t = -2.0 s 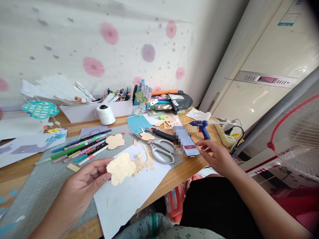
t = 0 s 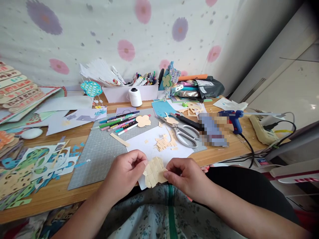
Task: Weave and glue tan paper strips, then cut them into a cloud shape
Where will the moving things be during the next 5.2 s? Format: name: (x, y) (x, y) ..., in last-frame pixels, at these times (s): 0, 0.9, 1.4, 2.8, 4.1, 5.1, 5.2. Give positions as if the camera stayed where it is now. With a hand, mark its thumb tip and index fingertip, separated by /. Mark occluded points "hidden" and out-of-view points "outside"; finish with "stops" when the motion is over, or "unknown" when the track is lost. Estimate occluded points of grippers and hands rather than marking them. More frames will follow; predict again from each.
woven tan paper cloud: (155, 172) (160, 173) (164, 166) (167, 166) (142, 143) (142, 116) (147, 108)
left hand: (146, 160)/(146, 168) (147, 170)/(148, 174) (152, 166)/(152, 171) (139, 171)/(138, 172) (138, 145)/(131, 146) (124, 121)/(123, 126) (122, 121)/(121, 125)
right hand: (164, 175)/(168, 181) (167, 168)/(173, 174) (162, 175)/(168, 183) (164, 172)/(166, 176) (176, 152)/(176, 153) (146, 117)/(148, 115) (150, 110)/(153, 108)

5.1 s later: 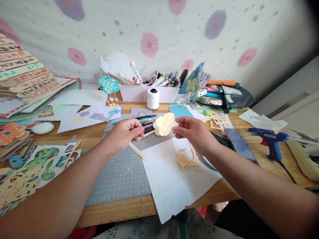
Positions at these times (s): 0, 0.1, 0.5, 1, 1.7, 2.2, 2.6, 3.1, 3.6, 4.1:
woven tan paper cloud: (165, 124) (173, 117) (194, 127) (230, 140) (240, 149) (221, 154) (139, 151) (139, 162) stops
plain tan cloud template: (193, 131) (193, 131) (193, 131) (193, 131) (193, 131) (193, 131) (193, 131) (193, 131) (192, 129) (194, 125)
tan paper strip: (137, 150) (137, 150) (137, 150) (137, 150) (137, 150) (138, 159) (137, 130) (166, 128) (156, 131) (155, 125)
left hand: (144, 129)/(142, 134) (142, 129)/(140, 133) (151, 139)/(153, 140) (183, 171)/(191, 164) (128, 154)/(137, 148) (136, 157)/(135, 160) (135, 129)/(134, 133) (166, 132)/(164, 125) (159, 131)/(156, 125) (154, 128)/(152, 121)
right hand: (171, 128)/(173, 125) (178, 121)/(180, 117) (200, 132)/(203, 126) (243, 152)/(240, 142) (262, 162)/(249, 150) (233, 164)/(227, 156) (145, 155)/(146, 153) (206, 122)/(205, 119) (195, 126)/(195, 124) (194, 121)/(195, 123)

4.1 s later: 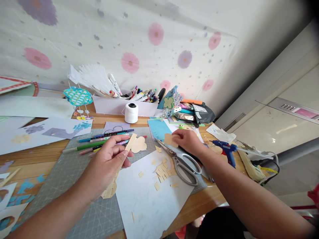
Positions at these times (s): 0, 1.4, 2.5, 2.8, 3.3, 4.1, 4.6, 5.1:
woven tan paper cloud: (110, 189) (97, 188) (162, 166) (160, 162) (153, 161) (166, 154) (160, 165) (156, 165)
plain tan cloud template: (170, 140) (140, 162) (139, 164) (139, 159) (140, 160) (146, 160) (142, 162) (142, 156)
tan paper strip: (130, 145) (117, 138) hidden hidden (72, 183) stops
left hand: (130, 148)/(128, 138) (114, 145)/(119, 138) (134, 175)/(140, 157) (137, 172)/(140, 152) (150, 175)/(147, 148) (146, 172)/(146, 150) (146, 174)/(147, 153) (144, 162)/(141, 154)
right hand: (171, 137)/(171, 138) (99, 196)/(108, 174) (162, 156)/(162, 152) (164, 154)/(164, 147) (159, 153)/(161, 143) (172, 146)/(174, 142) (166, 155)/(167, 149) (163, 155)/(163, 147)

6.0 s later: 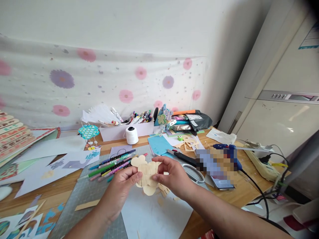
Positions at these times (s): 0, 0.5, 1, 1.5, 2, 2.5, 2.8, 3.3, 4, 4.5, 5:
woven tan paper cloud: (148, 175) (147, 178) (137, 165) (133, 165) (128, 161) (128, 161) (129, 162) (130, 160) (137, 165) (150, 199) (144, 219)
left hand: (142, 171)/(141, 181) (147, 176)/(148, 178) (135, 162)/(138, 162) (129, 161)/(133, 162) (131, 159)/(129, 160) (130, 159)/(127, 160) (131, 160)/(127, 161) (133, 160)/(129, 163) (135, 163)/(139, 164) (132, 166)/(135, 167) (141, 227)/(146, 206)
right hand: (152, 178)/(151, 164) (151, 182)/(149, 162) (162, 138)/(162, 137) (160, 123)/(162, 121) (166, 124)/(168, 123) (169, 115)/(169, 114) (171, 117)/(171, 117) (170, 121)/(170, 120) (169, 124)/(169, 121) (155, 188)/(158, 184) (159, 209)/(154, 211)

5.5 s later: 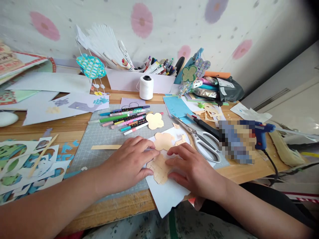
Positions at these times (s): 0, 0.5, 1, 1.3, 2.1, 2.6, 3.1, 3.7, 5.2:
black marker with yellow cap: (128, 119) (128, 119) (128, 119) (128, 119) (141, 99) (140, 123) (137, 122) stops
black marker with pink cap: hidden (115, 112) (115, 112) (115, 112) (115, 112) (115, 112) (120, 113) (140, 141) (225, 155)
left hand: (150, 171)/(160, 157) (159, 182)/(168, 180) (154, 185)/(157, 191) (161, 194)/(158, 196) (161, 196)/(163, 181) (161, 198)/(161, 171) (163, 182)/(154, 190) (156, 174)/(163, 155) (162, 174)/(149, 179)
right hand: (170, 173)/(167, 169) (167, 127)/(163, 128) (135, 117)/(135, 115) (138, 118)/(138, 115) (153, 112)/(153, 112) (154, 116)/(147, 117) (135, 117)/(134, 113) (180, 131)/(181, 134) (198, 153)/(195, 156)

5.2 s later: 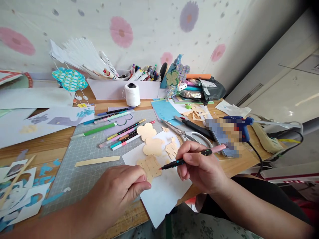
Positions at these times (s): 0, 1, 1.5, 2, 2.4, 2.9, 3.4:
black marker with pink cap: (192, 157) (162, 154) (197, 170) (207, 156) (177, 153) (167, 151) (168, 152)
left hand: (149, 182)/(138, 189) (145, 171)/(139, 189) (148, 184)/(142, 176) (146, 195)/(138, 207) (151, 188)/(148, 188) stops
right hand: (182, 155)/(180, 159) (156, 164)/(159, 164) (165, 167)/(167, 177) (199, 157)/(188, 168) (165, 158)/(168, 157) (159, 156)/(166, 161) (160, 157)/(168, 162)

